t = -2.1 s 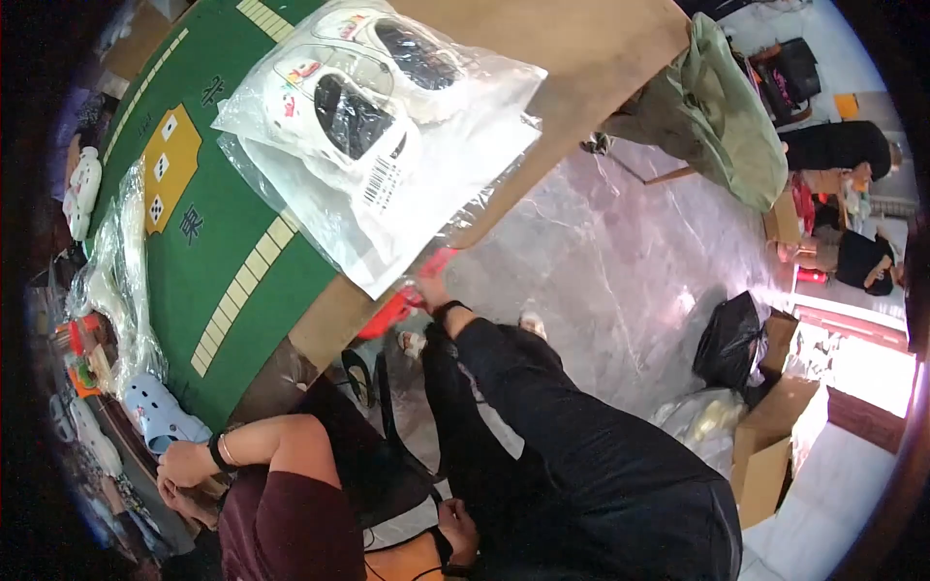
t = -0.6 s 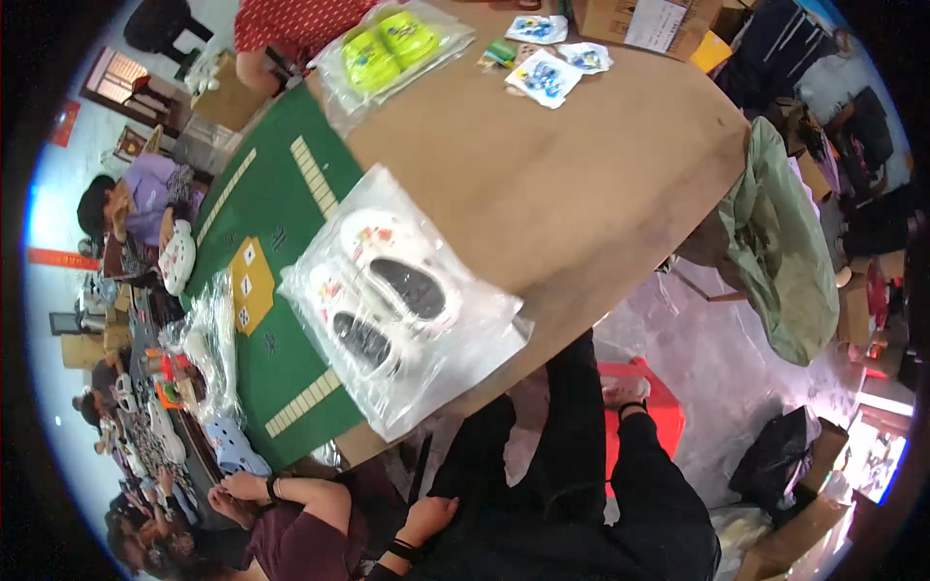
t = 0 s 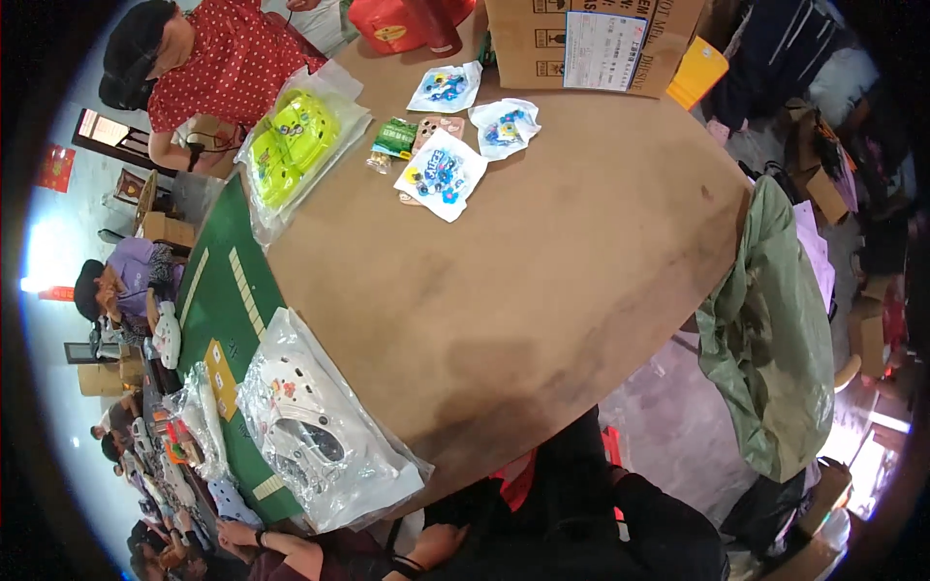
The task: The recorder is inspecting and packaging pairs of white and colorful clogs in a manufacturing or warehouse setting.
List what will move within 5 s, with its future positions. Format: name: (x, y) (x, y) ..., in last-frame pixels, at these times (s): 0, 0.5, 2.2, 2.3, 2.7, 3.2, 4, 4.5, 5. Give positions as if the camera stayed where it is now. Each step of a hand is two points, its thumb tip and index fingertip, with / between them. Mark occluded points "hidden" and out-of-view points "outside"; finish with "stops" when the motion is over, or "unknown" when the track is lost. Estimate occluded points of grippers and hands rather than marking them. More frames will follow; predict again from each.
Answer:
small green packet: (394, 138) (394, 138) (394, 138) (394, 138) (394, 138) (397, 133) (541, 79) stops
left hand: (467, 532)/(456, 536) (488, 499)/(477, 498) (540, 484)/(541, 475) (533, 484)/(535, 474) (476, 464)/(473, 449) (477, 478)/(473, 468) stops
right hand: (581, 451)/(587, 439) (652, 393)/(654, 379) (771, 338)/(776, 295) (771, 339)/(782, 286) (483, 193)/(484, 169) (398, 112)/(397, 110) (560, 70)/(564, 63) (554, 69)/(562, 62) (566, 65)/(570, 61)

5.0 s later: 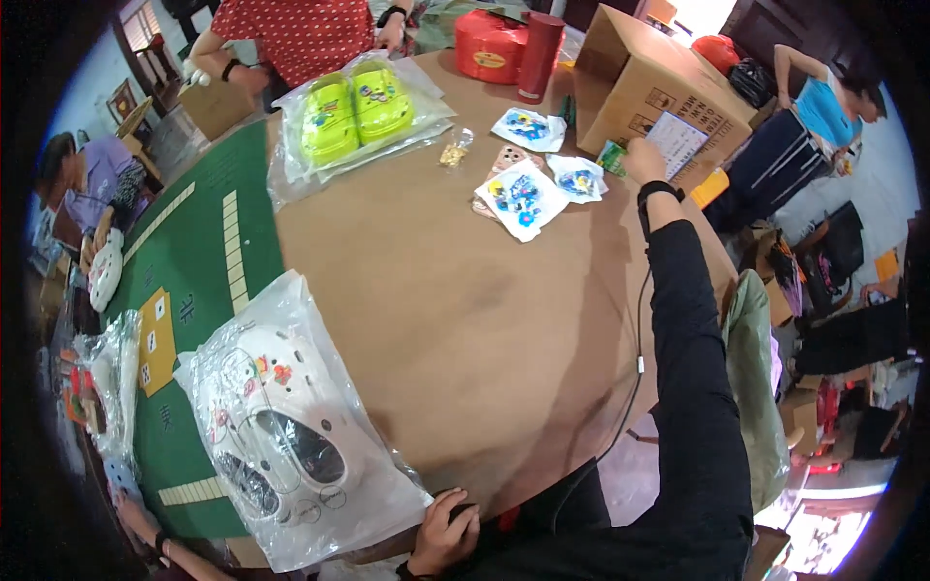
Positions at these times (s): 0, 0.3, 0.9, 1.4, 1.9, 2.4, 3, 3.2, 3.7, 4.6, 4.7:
small clear bag of yellow pieces: (455, 150) (455, 150) (428, 165) (580, 123) (629, 179) (633, 179) stops
large white and blue packet: (522, 199) (522, 199) (522, 199) (522, 199) (522, 199) (522, 199) (489, 235) (495, 246) (491, 255) (501, 277) (501, 277)
left hand: (474, 516)/(476, 508) (476, 514)/(476, 506) (470, 518)/(469, 510) (462, 525)/(465, 513) (466, 519)/(470, 513) (467, 517)/(469, 512) (469, 516)/(471, 509) (469, 512)/(471, 506) (487, 540)/(494, 532) (444, 516)/(443, 504) (436, 521)/(434, 510)
right hand: (629, 155)/(630, 153) (634, 153)/(634, 150) (426, 171)/(441, 157) (560, 129)/(587, 120) (628, 164)/(650, 174) (606, 154)/(625, 147) (489, 254)/(494, 197) (486, 275)/(494, 211) (502, 272)/(505, 235) (477, 178)/(496, 174) (473, 182)/(499, 176)

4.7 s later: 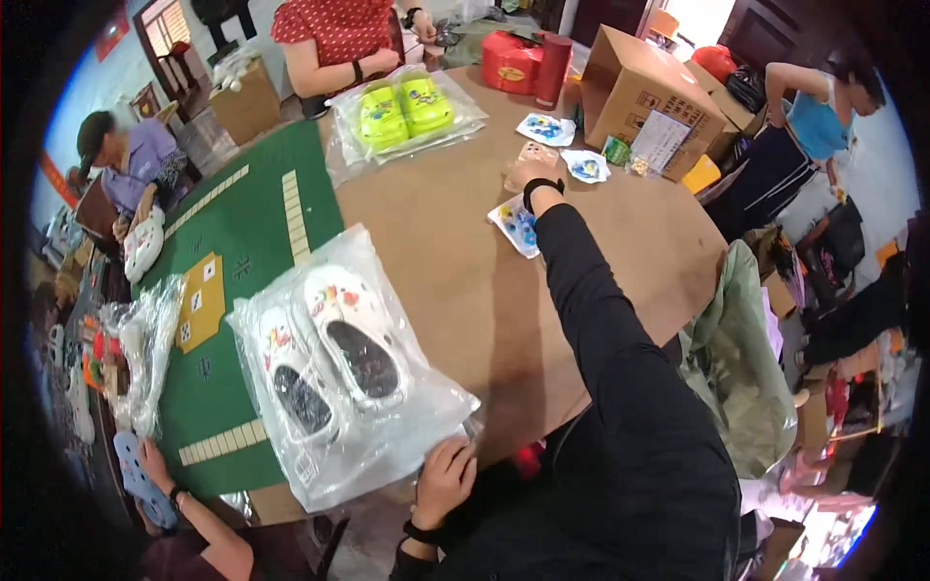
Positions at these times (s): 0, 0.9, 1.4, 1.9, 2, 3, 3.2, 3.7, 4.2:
phone in pink patterned case: (536, 157) (644, 183) (641, 201) (660, 213) stops
left hand: (473, 459)/(472, 446) (464, 459)/(468, 451) (451, 518)/(448, 509) (455, 528)/(455, 526) (453, 521)/(452, 519) (427, 489)/(419, 481) (448, 503)/(445, 494) (467, 506)/(460, 506) (454, 515)/(455, 502)
right hand: (508, 168)/(528, 165) (646, 194)/(641, 177) (680, 208)/(686, 186) (560, 335)/(525, 317) (542, 349)/(504, 331) (545, 468)/(529, 460) (570, 483)/(562, 472) (565, 451)/(561, 440) (526, 467)/(524, 465)

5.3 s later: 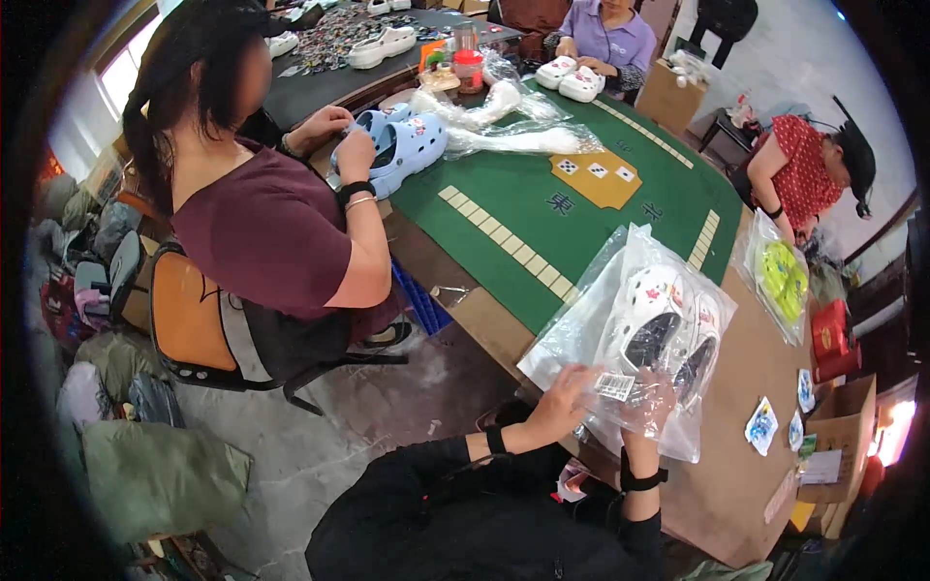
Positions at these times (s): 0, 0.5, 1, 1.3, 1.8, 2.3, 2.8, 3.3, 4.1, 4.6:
pair of white clogs in clear bag: (661, 334) (662, 335) (661, 335) (665, 341) (661, 335) (666, 334) (665, 338) (686, 342) (685, 341) (670, 330)
left hand: (589, 396)/(600, 371) (581, 412)/(597, 386) (572, 396)/(585, 380) (575, 404)/(589, 389) (565, 399)/(580, 385) (574, 406)/(585, 382) (371, 270)/(320, 266) (401, 275)/(354, 259) (594, 387)/(580, 356) (592, 394)/(590, 391)
right hand: (622, 404)/(643, 369) (631, 402)/(654, 373) (646, 399)/(669, 374) (609, 409)/(631, 380) (611, 411)/(624, 394) (640, 429)/(656, 410) (663, 447)/(657, 439) (659, 450)/(664, 440) (701, 398)/(727, 385) (718, 384)/(719, 384)

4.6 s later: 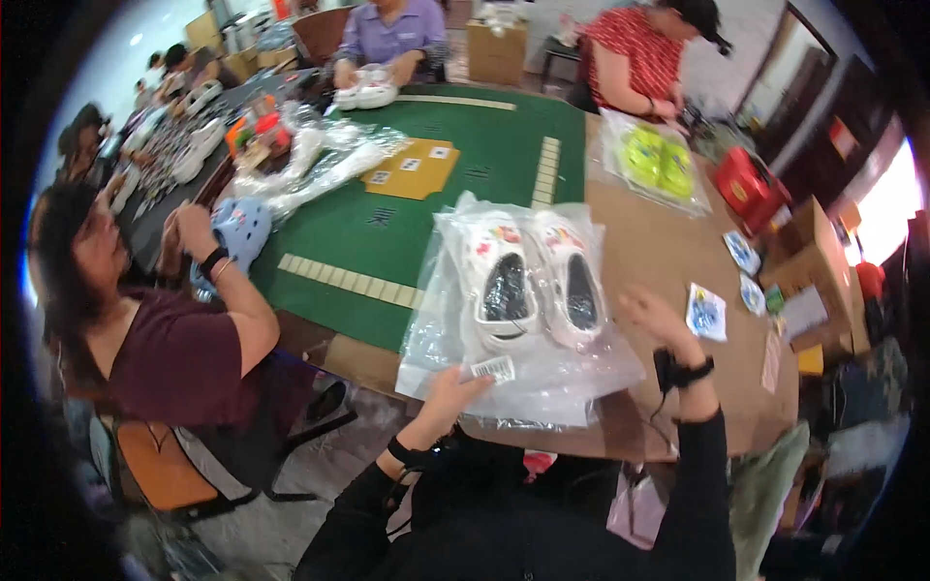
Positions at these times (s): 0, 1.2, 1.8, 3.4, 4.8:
pair of white clogs in clear bag: (530, 283) (556, 285) (581, 307) (651, 311) (650, 303)
left hand: (495, 376)/(498, 372) (555, 394)/(562, 380) (514, 397)/(508, 384) (523, 386)/(527, 359) (473, 396)/(459, 360)
right hand: (631, 302)/(637, 300) (595, 376)/(563, 371) (566, 354)/(566, 331) (621, 334)/(615, 325) (648, 343)/(636, 332)

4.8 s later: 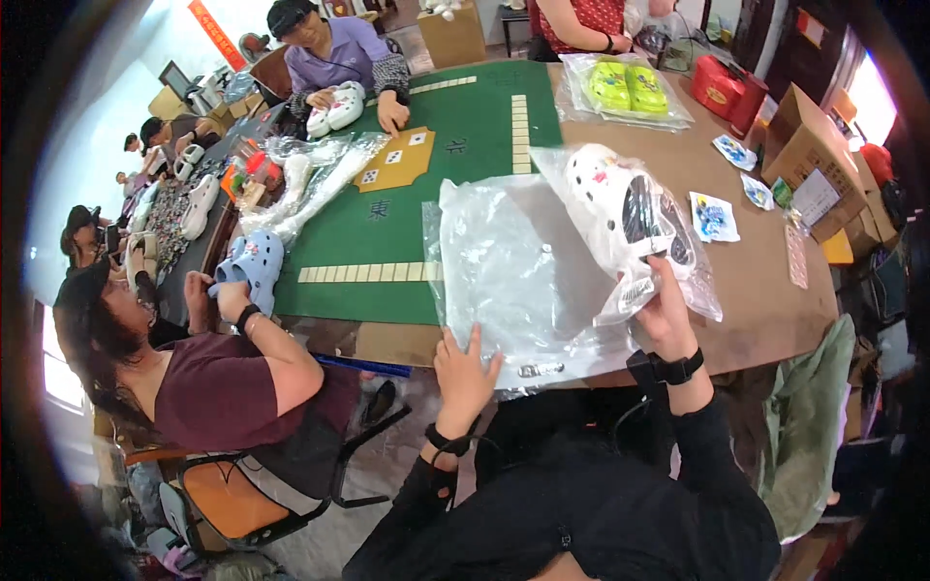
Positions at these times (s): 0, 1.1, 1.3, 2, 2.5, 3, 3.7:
pair of white clogs in clear bag: (635, 218) (657, 207) stops
left hand: (495, 356)/(473, 325) (486, 347)/(464, 313) (487, 346)/(465, 313) (494, 344)/(483, 314) (501, 339)/(489, 309) (519, 345)/(512, 317) unknown
right hand: (648, 260)/(635, 253) (674, 236)/(667, 231) (674, 244)/(665, 242) (680, 275)/(676, 270) (689, 281)/(682, 282) (691, 284)/(683, 284) (739, 328)/(698, 337)

